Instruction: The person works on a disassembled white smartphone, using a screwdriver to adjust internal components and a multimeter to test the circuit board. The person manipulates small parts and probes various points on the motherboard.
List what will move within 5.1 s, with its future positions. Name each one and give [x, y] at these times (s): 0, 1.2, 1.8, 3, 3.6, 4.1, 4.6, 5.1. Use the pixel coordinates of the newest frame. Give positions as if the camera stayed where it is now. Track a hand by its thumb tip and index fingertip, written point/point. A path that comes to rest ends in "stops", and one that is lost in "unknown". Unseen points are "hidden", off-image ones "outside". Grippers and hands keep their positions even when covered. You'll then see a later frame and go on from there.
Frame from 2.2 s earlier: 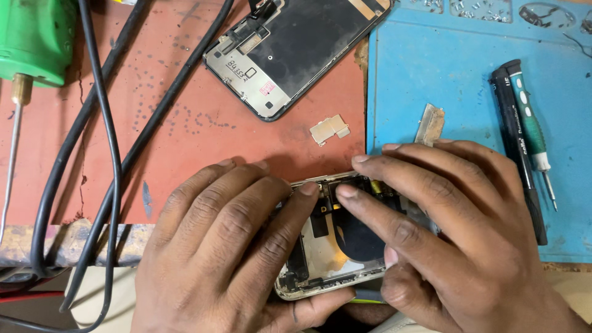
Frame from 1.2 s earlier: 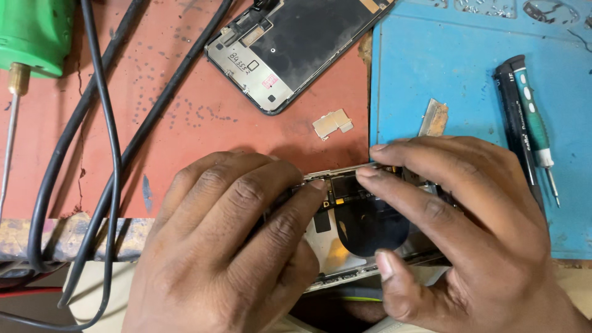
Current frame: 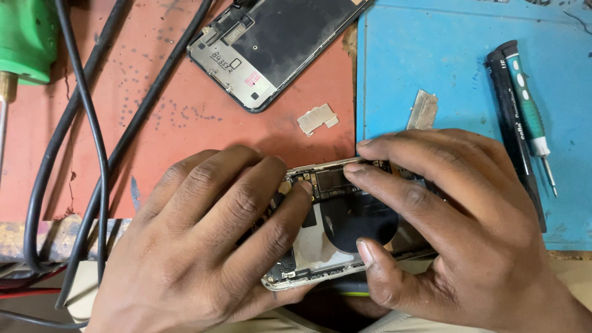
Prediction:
opened white smartphone body: [344, 220] [348, 221] [348, 221] [348, 221] [356, 221] [348, 238] [333, 240] [337, 236]
left hand: [319, 269]/[298, 191] [319, 265]/[300, 178] [324, 273]/[301, 194] [322, 279]/[329, 192] [330, 286]/[284, 187] [326, 285]/[286, 186] [322, 297]/[283, 197] [324, 294]/[281, 194]
right hand: [359, 239]/[363, 171] [338, 251]/[351, 172] [342, 253]/[353, 173] [347, 239]/[357, 171] [409, 209]/outside [348, 258]/[279, 96] [362, 249]/[308, 48] [352, 244]/[298, 82]

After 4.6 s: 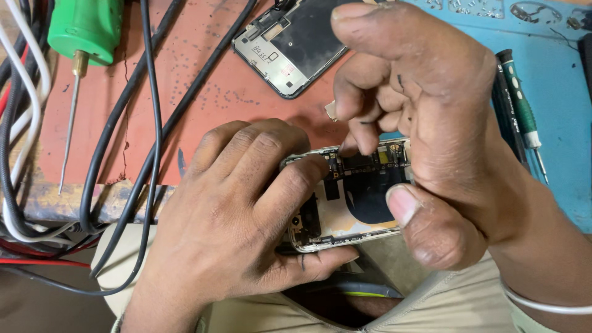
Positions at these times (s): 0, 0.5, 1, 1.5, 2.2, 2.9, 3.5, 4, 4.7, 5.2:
left hand: [350, 252]/[321, 162] [351, 249]/[319, 160] [354, 248]/[320, 157] [355, 246]/[324, 168] [355, 241]/[331, 169] [356, 240]/[321, 181] [357, 238]/[328, 169] [355, 241]/[322, 166] [352, 237]/[322, 166] [351, 246]/[328, 158]
right hand: [395, 194]/[365, 29] [382, 197]/[348, 60] [365, 168]/[361, 137] [398, 177]/[343, 150] [388, 174]/[334, 152] [352, 167]/[341, 147] [339, 165]/[332, 143] [389, 206]/[349, 159] [367, 234]/[362, 176] [419, 213]/[387, 163]

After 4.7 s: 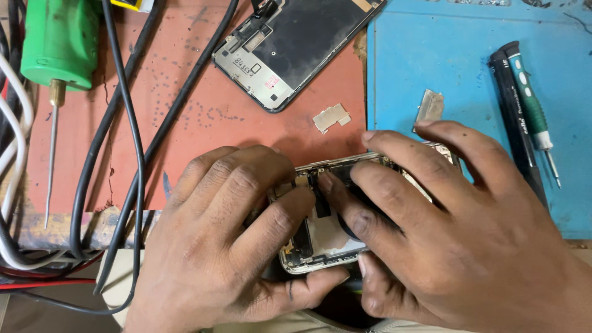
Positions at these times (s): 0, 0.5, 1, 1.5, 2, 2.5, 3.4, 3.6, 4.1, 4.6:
left hand: [342, 261]/[305, 190] [342, 270]/[313, 179] [342, 270]/[316, 182] [343, 267]/[300, 179] [345, 272]/[332, 174] [343, 256]/[325, 181] [353, 243]/[325, 175] [350, 244]/[325, 174] [365, 255]/[318, 188] [358, 259]/[321, 180]
right hand: [360, 255]/[354, 191] [411, 238]/[378, 180] [380, 239]/[350, 172] [363, 254]/[345, 189] [400, 219]/[376, 163] [399, 216]/[381, 168] [404, 212]/[380, 171] [400, 210]/[375, 170] [407, 224]/[378, 176] [390, 247]/[349, 192]

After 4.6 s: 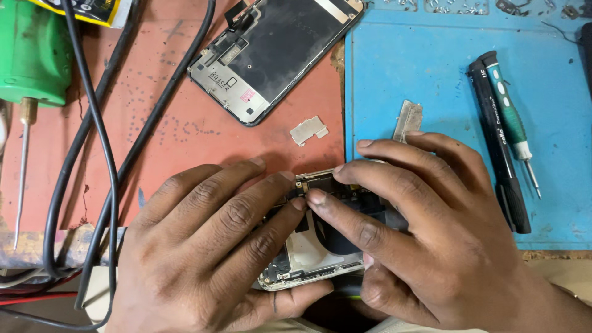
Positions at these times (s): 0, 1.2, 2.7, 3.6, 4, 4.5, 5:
left hand: [330, 277]/[293, 198] [316, 261]/[300, 200] [337, 258]/[299, 197] [381, 265]/[299, 198] [345, 278]/[226, 163] [330, 277]/[196, 174] [352, 270]/[244, 175]
right hand: [361, 266]/[324, 207] [433, 246]/[394, 201] [405, 242]/[374, 205] [406, 242]/[375, 205] [416, 237]/[386, 205] [412, 234]/[385, 208] [357, 270]/[324, 211]

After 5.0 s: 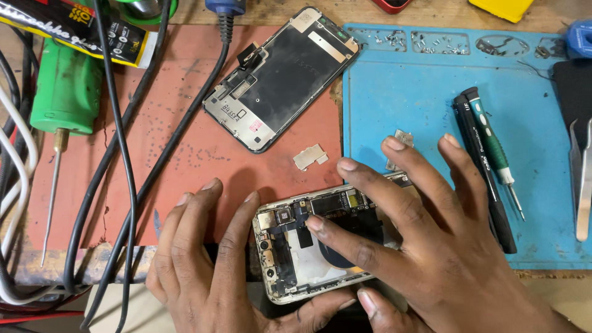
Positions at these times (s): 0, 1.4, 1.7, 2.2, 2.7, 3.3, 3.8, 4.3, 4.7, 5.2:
opened white smartphone body: [344, 238] [349, 236] [346, 237] [350, 245] [353, 242] [353, 244] [352, 243] [351, 244] [351, 245] [355, 243]
green and white precision screwdriver: [494, 148] [494, 148] [494, 148] [494, 148] [537, 110] hidden hidden hidden [555, 139] [542, 134]
left hand: [350, 288]/[252, 199] [340, 282]/[244, 212] [336, 283]/[248, 215] [308, 253]/[256, 215] [336, 287]/[255, 221] [334, 286]/[254, 221] [334, 285]/[253, 220] [335, 282]/[254, 219] [331, 283]/[254, 219] [333, 294]/[257, 213]
right hand: [355, 287]/[324, 232] [567, 167]/[544, 171] [590, 167]/[569, 165] [513, 163]/[529, 138] [529, 156]/[528, 160] [577, 206]/[554, 185] unknown

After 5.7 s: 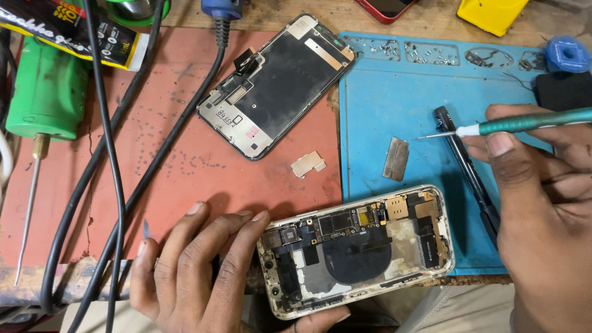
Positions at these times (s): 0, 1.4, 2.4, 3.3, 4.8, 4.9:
green and white precision screwdriver: [527, 122] [452, 253] [422, 262] [422, 262] [419, 266] [417, 263]
left hand: [336, 302]/[257, 220] [350, 300]/[260, 211] [349, 305]/[258, 217] [347, 302]/[258, 216] stops
right hand: [501, 135]/[511, 119] [401, 231]/[395, 203] [388, 263]/[389, 227] [387, 259]/[389, 226] [388, 265]/[384, 234] [386, 265]/[387, 233]

